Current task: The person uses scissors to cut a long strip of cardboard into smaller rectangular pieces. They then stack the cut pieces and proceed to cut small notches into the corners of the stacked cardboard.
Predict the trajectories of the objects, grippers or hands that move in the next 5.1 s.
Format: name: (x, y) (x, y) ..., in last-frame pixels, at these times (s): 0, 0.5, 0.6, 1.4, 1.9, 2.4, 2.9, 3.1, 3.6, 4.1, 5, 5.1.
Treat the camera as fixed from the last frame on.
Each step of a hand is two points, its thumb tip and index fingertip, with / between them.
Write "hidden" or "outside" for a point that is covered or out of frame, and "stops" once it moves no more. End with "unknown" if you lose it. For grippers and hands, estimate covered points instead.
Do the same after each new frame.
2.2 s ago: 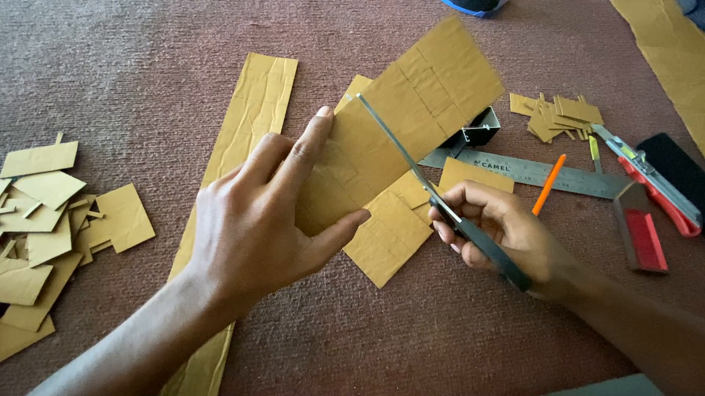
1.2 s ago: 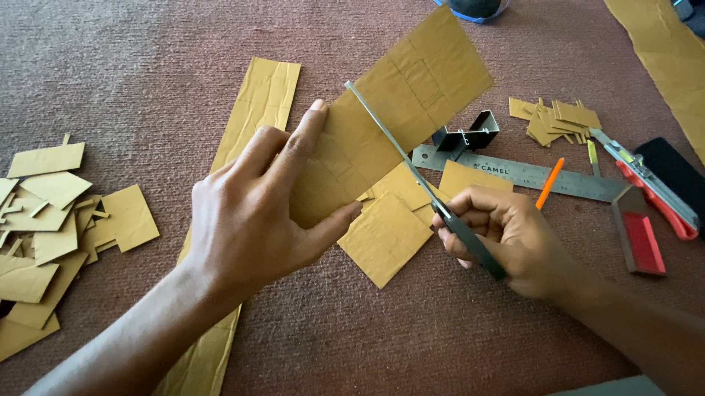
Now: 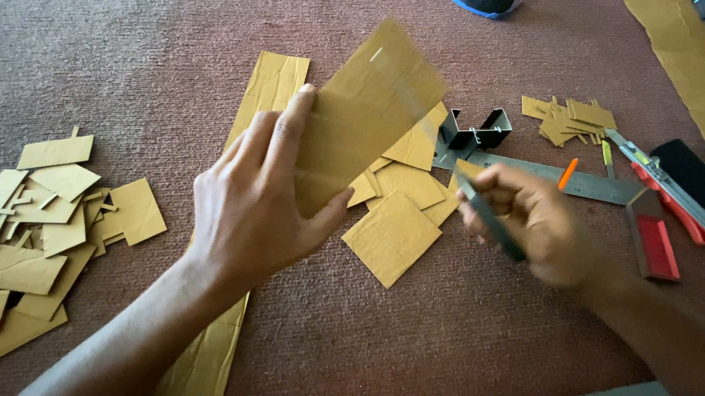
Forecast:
black-handled scissors: (460, 178) (437, 204) (436, 205) (437, 206) (432, 198) (454, 171) (483, 152) (481, 151) (470, 164) (501, 135) (454, 176) (459, 166)
shorter marked cardboard strip: (358, 119) (389, 132) (389, 136) (393, 136) (385, 126) (337, 163) (371, 208) stops
long creased cardboard strip: (233, 213) (233, 213) (233, 213) (233, 213) (233, 213) (233, 213) (233, 213) (215, 236) (264, 193) (342, 176) (282, 107) (280, 127)
left hand: (350, 194)/(306, 88) (370, 210)/(330, 114) (373, 212)/(331, 113) (374, 217)/(336, 119) (369, 206)/(327, 107) (365, 205)/(321, 101) (292, 202)/(221, 109) (282, 175)/(216, 123) (321, 185)/(275, 28) (362, 247)/(390, 141) (319, 141)/(261, 43) (336, 170)/(275, 37)
right hand: (469, 213)/(463, 207) (458, 256)/(442, 235) (458, 260)/(444, 238) (463, 258)/(444, 237) (445, 244)/(444, 237) (460, 226)/(459, 217) (479, 191)/(477, 182) (478, 190)/(478, 182) (487, 224)/(465, 189) (497, 175)/(496, 161) (462, 214)/(464, 210) (466, 215)/(464, 207)

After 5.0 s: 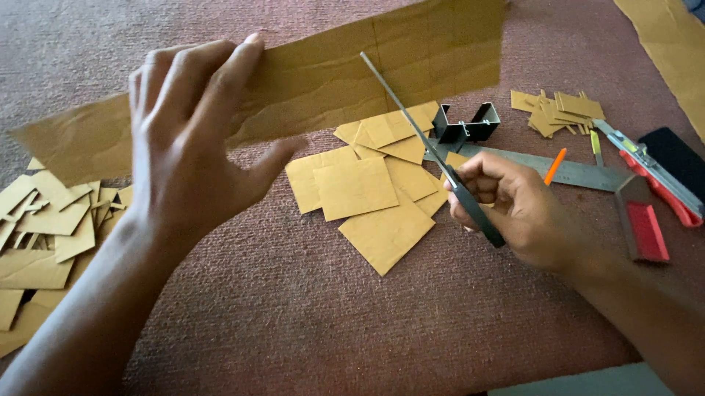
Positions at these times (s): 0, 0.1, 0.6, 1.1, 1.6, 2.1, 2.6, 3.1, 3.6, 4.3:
black-handled scissors: (443, 165) (445, 154) (452, 161) (445, 160) (448, 159) (450, 160) (448, 160) (445, 157) (443, 161) (465, 145)
long creased cardboard strip: (270, 93) (268, 108) (281, 152) (277, 154) (284, 152) (282, 154) (284, 153) (279, 149) (273, 150) (269, 124)
left hand: (311, 133)/(254, 44) (327, 158)/(266, 37) (358, 183)/(332, 97) (353, 176)/(327, 95) (359, 171)/(324, 95) (359, 170)/(326, 96) (358, 171)/(327, 100) (350, 168)/(319, 95) (350, 167)/(316, 92) (327, 152)/(266, 55)
right hand: (452, 200)/(454, 197) (454, 201)/(453, 194) (458, 210)/(446, 189) (452, 215)/(439, 200) (460, 213)/(442, 199) (460, 189)/(443, 198) (459, 210)/(443, 201) (463, 212)/(444, 201) (453, 212)/(447, 204) (464, 190)/(462, 176)

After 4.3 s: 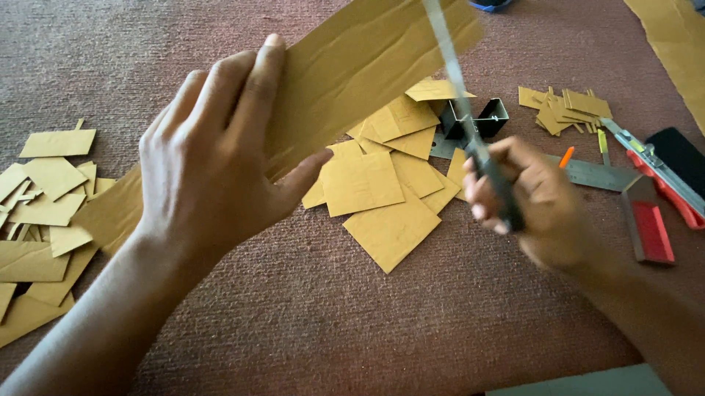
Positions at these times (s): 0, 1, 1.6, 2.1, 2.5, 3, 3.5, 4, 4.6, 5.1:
black-handled scissors: (476, 143) (457, 156) (460, 156) (456, 152) (455, 152) (458, 157) (455, 156) (480, 150) (489, 129) (457, 173)
long creased cardboard strip: (286, 116) (343, 143) (343, 142) (337, 138) (335, 136) (341, 140) (338, 139) (292, 153) (357, 85) (392, 113)
left hand: (336, 147)/(276, 43) (373, 181)/(323, 87) (369, 178)/(325, 86) (363, 174)/(319, 80) (361, 171)/(316, 76) (363, 174)/(321, 82) (361, 174)/(319, 82) (354, 169)/(307, 71) (340, 157)/(279, 55) (371, 187)/(318, 90)
right hand: (474, 189)/(472, 174) (465, 187)/(455, 193) (468, 189)/(456, 193) (483, 210)/(461, 202) (466, 214)/(463, 203) (477, 215)/(465, 203) (465, 213)/(463, 204) (482, 201)/(473, 187) (486, 178)/(487, 164) (463, 180)/(455, 196)

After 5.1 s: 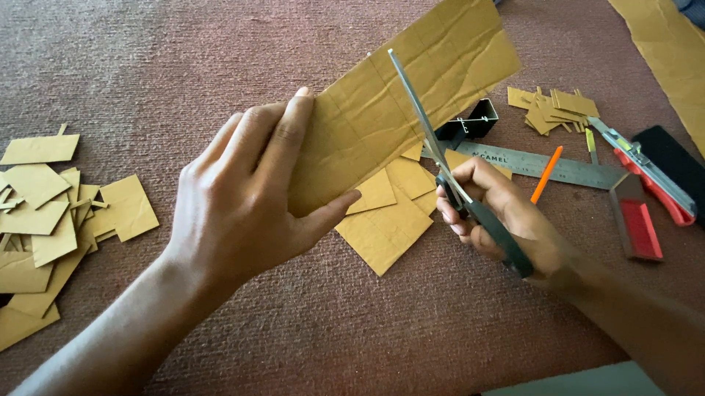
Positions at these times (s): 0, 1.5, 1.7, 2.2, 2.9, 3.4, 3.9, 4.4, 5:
black-handled scissors: (447, 174) (438, 173) (437, 173) (438, 169) (454, 156) (434, 192) (426, 196) stops
long creased cardboard strip: (380, 116) (373, 109) (373, 108) (334, 130) (345, 100) (383, 120) (387, 124) stops
left hand: (360, 191)/(304, 94) (356, 182)/(299, 89) (354, 181)/(300, 88) (349, 180)/(294, 92) (336, 162)/(273, 69) (373, 198)/(310, 108) (376, 203)/(312, 109) stops
right hand: (454, 182)/(446, 197) (445, 220)/(443, 211) (444, 223)/(446, 215) (446, 220)/(452, 218) (459, 205)/(455, 186) (443, 209)/(440, 213) (438, 237)/(430, 224) (442, 246)/(430, 223) (441, 240)/(430, 224)

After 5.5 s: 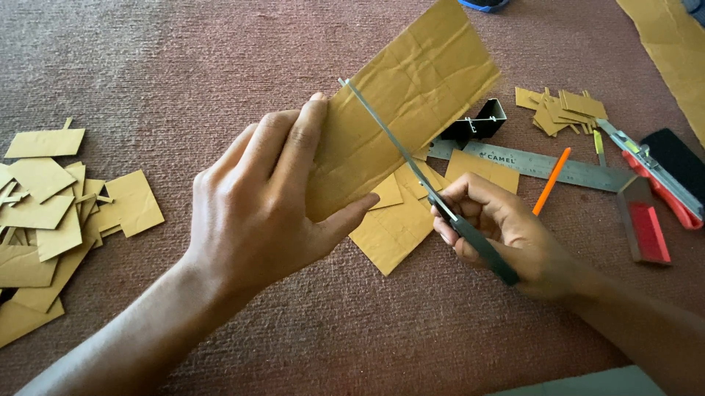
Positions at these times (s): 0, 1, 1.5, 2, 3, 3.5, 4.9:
black-handled scissors: (430, 189) (497, 136) (488, 141) (569, 113) (649, 209) (612, 224) (613, 218)
long creased cardboard strip: (394, 112) (336, 147) (341, 189) (356, 180) (356, 199) hidden hidden
stack of cardboard rectangles: (408, 139) (408, 139) (408, 139) (408, 139) (444, 148) (448, 201) (475, 239)
left hand: (380, 192)/(320, 99) (367, 186)/(311, 92) (358, 227)/(345, 115) (367, 205)/(353, 134) (397, 173)/(391, 102) (424, 235)/(411, 119) (398, 260)/(370, 124)
right hand: (450, 238)/(441, 222) (492, 181)/(482, 180) (481, 183)/(485, 170) (543, 140)/(570, 122) (634, 259)/(681, 248) (632, 232)/(635, 228) (432, 226)/(472, 95)

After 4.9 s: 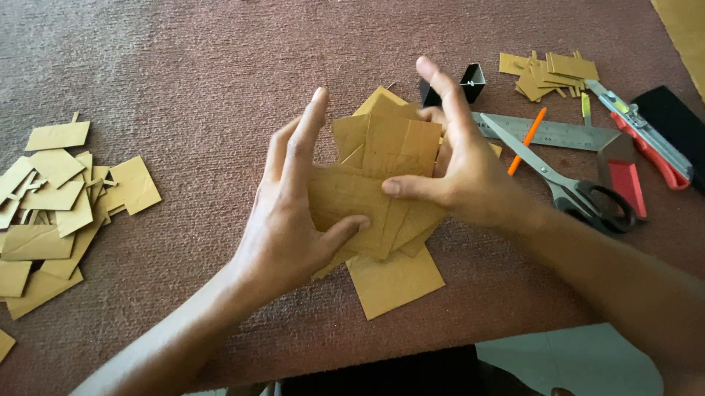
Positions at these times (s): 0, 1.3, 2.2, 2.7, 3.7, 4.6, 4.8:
stack of cardboard rectangles: (374, 187) (386, 208) (382, 207) (386, 206) (393, 206) (396, 200) (397, 202)
left hand: (360, 221)/(315, 97) (384, 249)/(388, 172) (377, 229)/(370, 181) (382, 227)/(380, 186) (387, 229)/(384, 183) (383, 224)/(378, 170) (383, 229)/(383, 173)
right hand: (386, 189)/(425, 64) (419, 228)/(380, 152) (423, 185)/(431, 186) (409, 191)/(410, 187) (412, 195)/(416, 194) (440, 228)/(410, 132) (427, 207)/(404, 174)

